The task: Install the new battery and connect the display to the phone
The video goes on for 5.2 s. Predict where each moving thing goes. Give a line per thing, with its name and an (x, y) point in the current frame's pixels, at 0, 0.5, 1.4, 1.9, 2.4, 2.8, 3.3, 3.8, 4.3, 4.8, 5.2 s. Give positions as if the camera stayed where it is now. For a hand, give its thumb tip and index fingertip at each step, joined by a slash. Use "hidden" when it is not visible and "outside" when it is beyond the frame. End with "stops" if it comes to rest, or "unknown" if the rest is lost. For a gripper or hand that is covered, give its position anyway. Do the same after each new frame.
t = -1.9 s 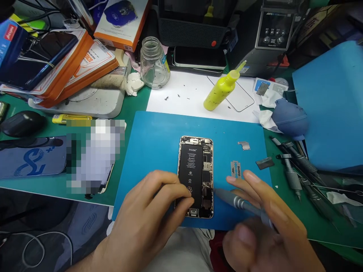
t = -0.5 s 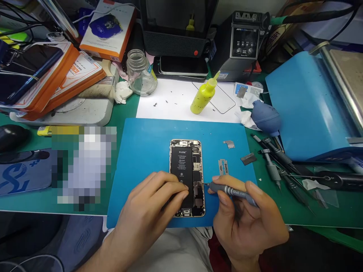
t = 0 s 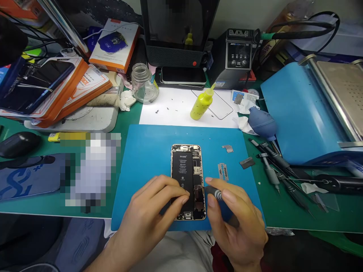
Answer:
dark gray precision screwdriver: (216, 193) (215, 193) (222, 191) (233, 191) (231, 208) (219, 200) (230, 214) (217, 215) (213, 215) (214, 214) (210, 213)
left hand: (181, 193)/(188, 198) (163, 181)/(171, 193) (170, 184)/(175, 198) (186, 194)/(187, 197) (189, 199)/(192, 201) (182, 213)/(190, 210) (182, 230)/(192, 213) (187, 233)/(199, 215) (183, 220)/(193, 210) (181, 210)/(192, 208) (177, 207)/(190, 206)
right hand: (211, 191)/(210, 193) (211, 190)/(208, 192) (218, 192)/(221, 186) (219, 189)/(248, 174) (222, 201)/(257, 191) (207, 193)/(207, 177) (215, 195)/(215, 191) (208, 198)/(206, 190) (210, 195)/(204, 189) (207, 195)/(202, 186) (207, 195)/(200, 188)

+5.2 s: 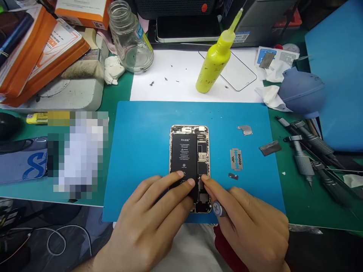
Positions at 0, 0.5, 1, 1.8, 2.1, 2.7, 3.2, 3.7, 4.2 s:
dark gray precision screwdriver: (218, 209) (220, 208) (225, 209) (222, 218) (218, 217) (271, 212) (248, 206) (219, 210) (222, 208)
small metal connector bracket: (233, 176) (233, 176) (233, 176) (233, 176) (233, 176) (233, 176) (232, 174) (202, 177) (201, 178)
left hand: (177, 200)/(193, 199) (186, 206)/(194, 201) (180, 199)/(191, 201) (184, 203)/(191, 203) (183, 200)/(191, 202) (184, 202)/(193, 203) (176, 200)/(190, 209) (172, 192)/(177, 198) (172, 191)/(177, 197)
right hand: (215, 187)/(207, 178) (224, 187)/(205, 175) (225, 186)/(204, 175) (226, 186)/(203, 173) (216, 193)/(202, 174) (243, 182)/(243, 173) (238, 183)/(233, 176) (221, 182)/(206, 178) (221, 179)/(206, 177)

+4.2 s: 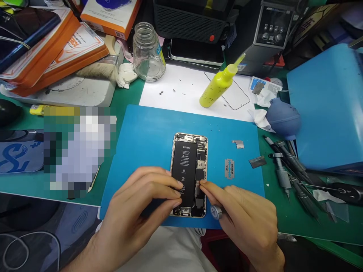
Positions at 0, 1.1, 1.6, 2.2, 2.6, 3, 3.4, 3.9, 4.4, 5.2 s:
dark gray precision screwdriver: (216, 212) (211, 214) (224, 214) (230, 219) (246, 257) (258, 248) (253, 253) (218, 214) (216, 215) (259, 217)
small metal connector bracket: (199, 184) (199, 186) (206, 186) (206, 200) (207, 217) (210, 213) (207, 223) (202, 186) (202, 185) (205, 190)
left hand: (173, 194)/(178, 199) (177, 195)/(182, 200) (179, 198)/(188, 202) (180, 201)/(185, 208) (203, 219)/(203, 225) (193, 240)/(204, 216) (195, 242)/(201, 238) (159, 180)/(167, 180) (156, 179)/(165, 179) (191, 191)/(200, 191)
right hand: (216, 186)/(204, 184) (217, 194)/(207, 184) (215, 186)/(212, 180) (217, 192)/(210, 192) (212, 216)/(206, 221) (213, 216)/(208, 215) (209, 222)/(201, 226) (209, 188)/(207, 181) (207, 186)/(205, 179) (235, 191)/(248, 173)

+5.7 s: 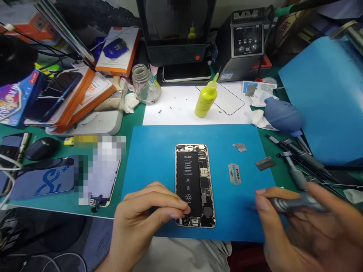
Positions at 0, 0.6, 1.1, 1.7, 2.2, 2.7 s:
silver knurled screwdriver: (296, 173) (243, 192) (244, 193) (242, 192) (247, 188) (260, 194)
left hand: (185, 204)/(189, 212) (180, 204)/(187, 205) (183, 203)/(189, 200) (183, 209)/(190, 204) (176, 212)/(186, 202) (181, 212)/(191, 202)
right hand: (253, 197)/(299, 176) (221, 191)/(260, 158) (219, 190)/(258, 160) (218, 189)/(246, 163) (232, 179)/(250, 147) (240, 185)/(271, 151)

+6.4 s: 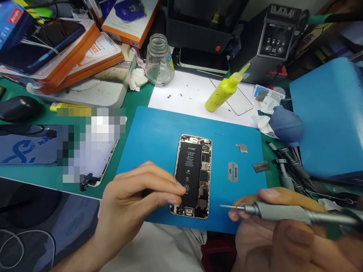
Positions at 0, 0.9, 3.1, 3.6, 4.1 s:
silver knurled screwdriver: hidden (235, 191) (291, 181) stops
left hand: (183, 190)/(186, 195) (189, 191)/(196, 195) (183, 184)/(188, 196) stops

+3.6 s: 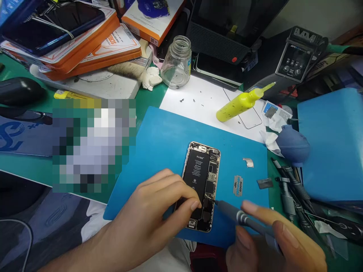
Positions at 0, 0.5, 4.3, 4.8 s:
dark gray precision screwdriver: (244, 219) (239, 224) (267, 216) (267, 216)
right hand: (234, 224)/(263, 218) (251, 239)/(269, 224) unknown

